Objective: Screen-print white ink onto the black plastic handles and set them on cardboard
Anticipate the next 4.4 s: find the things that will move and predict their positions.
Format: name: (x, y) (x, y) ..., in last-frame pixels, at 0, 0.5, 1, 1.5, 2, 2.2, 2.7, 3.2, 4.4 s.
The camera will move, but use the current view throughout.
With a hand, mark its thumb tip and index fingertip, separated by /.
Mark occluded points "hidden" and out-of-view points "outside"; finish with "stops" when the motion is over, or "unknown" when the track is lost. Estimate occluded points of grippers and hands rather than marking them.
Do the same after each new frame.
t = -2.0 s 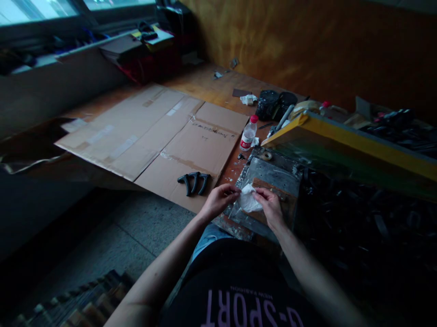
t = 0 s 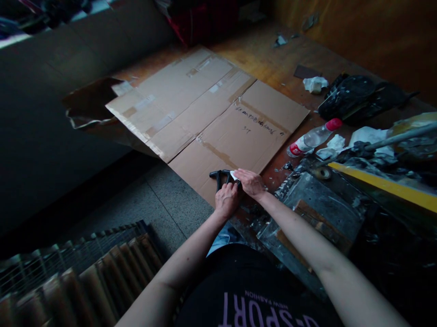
white wiping tissue: (234, 174) (243, 182) (238, 178) (258, 180) (252, 162) (240, 161) (242, 169) (253, 177) (218, 175)
black plastic handle: (227, 177) (227, 177) (227, 177) (227, 177) (238, 173) stops
left hand: (239, 191)/(237, 189) (238, 191)/(237, 188) (238, 192)/(238, 188) (240, 195)/(241, 190) (236, 178)/(234, 180) (237, 175)/(237, 177) (237, 175)/(238, 177) (240, 176)/(237, 178) (209, 182)/(214, 179)
right hand: (240, 179)/(232, 175) (251, 188)/(239, 183) (245, 182)/(235, 175) (263, 184)/(256, 180) (254, 164)/(249, 158) (247, 165)/(238, 159) (247, 173)/(238, 167) (259, 179)/(251, 175) (224, 180)/(215, 175)

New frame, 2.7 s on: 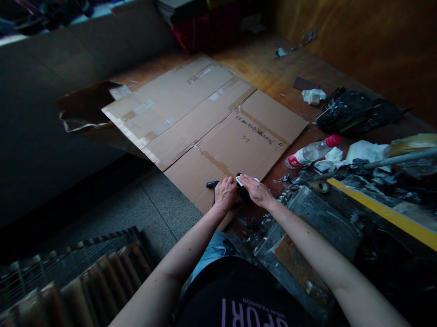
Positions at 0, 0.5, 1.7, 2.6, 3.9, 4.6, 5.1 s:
white wiping tissue: (240, 181) (251, 189) (214, 186) (271, 217) outside (429, 185) outside
left hand: (235, 186)/(235, 187) (237, 187)/(235, 188) (206, 192)/(211, 189) (217, 193)/(217, 183) unknown
right hand: (245, 184)/(236, 178) (256, 191)/(249, 186) (221, 191)/(212, 185) (272, 207)/(267, 201) outside outside/(419, 183) outside

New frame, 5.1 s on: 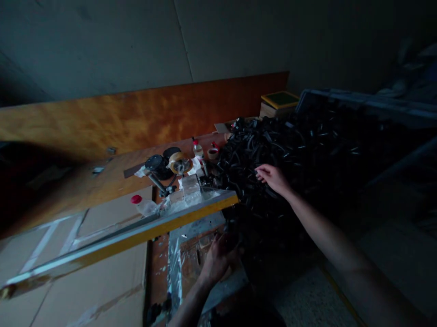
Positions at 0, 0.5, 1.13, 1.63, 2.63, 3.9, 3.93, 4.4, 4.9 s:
screen-printing frame with green mesh: (154, 227) (154, 227) (154, 227) (173, 275) (194, 262) (172, 278) (176, 277) (194, 260) (195, 261)
small ink squeegee: (190, 189) (190, 189) (190, 189) (190, 189) (198, 243) (199, 211) (200, 218) (196, 254) (199, 265)
black plastic handle: hidden (275, 155) (206, 250) hidden hidden hidden hidden hidden hidden
left hand: (239, 247)/(235, 236) (226, 260)/(228, 250) (117, 260)/(126, 246) (125, 281)/(147, 265) (163, 285)/(162, 268) (127, 276)/(147, 264) (136, 279)/(152, 267) (170, 281)/(168, 267) (169, 281)/(168, 269)
right hand: (256, 169)/(255, 172) (274, 156)/(276, 149) (214, 252)/(204, 250) unknown

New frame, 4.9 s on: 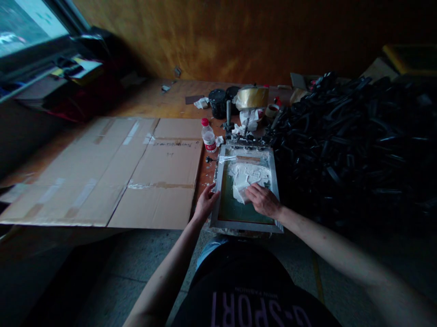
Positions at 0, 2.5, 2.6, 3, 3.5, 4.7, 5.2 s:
screen-printing frame with green mesh: (246, 189) (249, 190) (248, 189) (246, 187) (247, 188) (271, 134) (271, 134)
small ink squeegee: (246, 193) (248, 162) (248, 162) (253, 198) (249, 177) hidden hidden
right hand: (253, 196)/(246, 195) (277, 167)/(277, 161) (254, 167)/(254, 154) (257, 193)/(251, 196) (248, 182)/(243, 175) (284, 184)/(287, 183) (249, 191)/(248, 187)

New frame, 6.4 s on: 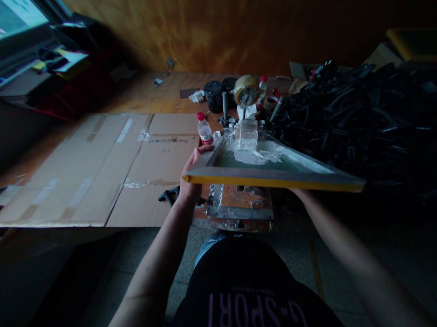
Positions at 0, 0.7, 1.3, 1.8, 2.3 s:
screen-printing frame with green mesh: (259, 166) (253, 130) (266, 130) (268, 148) (246, 183)
small ink squeegee: (248, 135) (248, 135) (248, 135) (248, 135) (247, 159)
left hand: (198, 152)/(212, 151) (200, 124)/(210, 134) (199, 126)/(210, 135) (200, 137)/(212, 142) (219, 190)/(214, 181)
right hand: (275, 168)/(273, 168) (305, 170)/(299, 166) (273, 174)/(274, 167) (252, 183)/(247, 183) (247, 165)/(245, 153)

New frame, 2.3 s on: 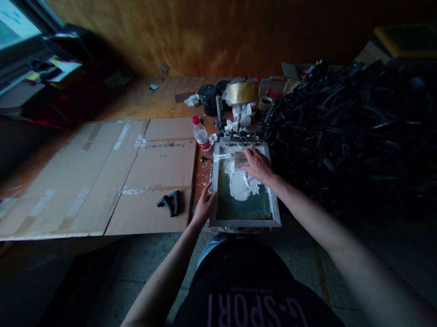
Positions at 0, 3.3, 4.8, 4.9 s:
screen-printing frame with green mesh: (243, 184) (249, 182) (265, 146) (270, 126)
small ink squeegee: (242, 161) (249, 146) stops
left hand: (217, 193)/(211, 184) (202, 174)/(211, 173) (192, 141)/(206, 140) (193, 136)/(205, 135)

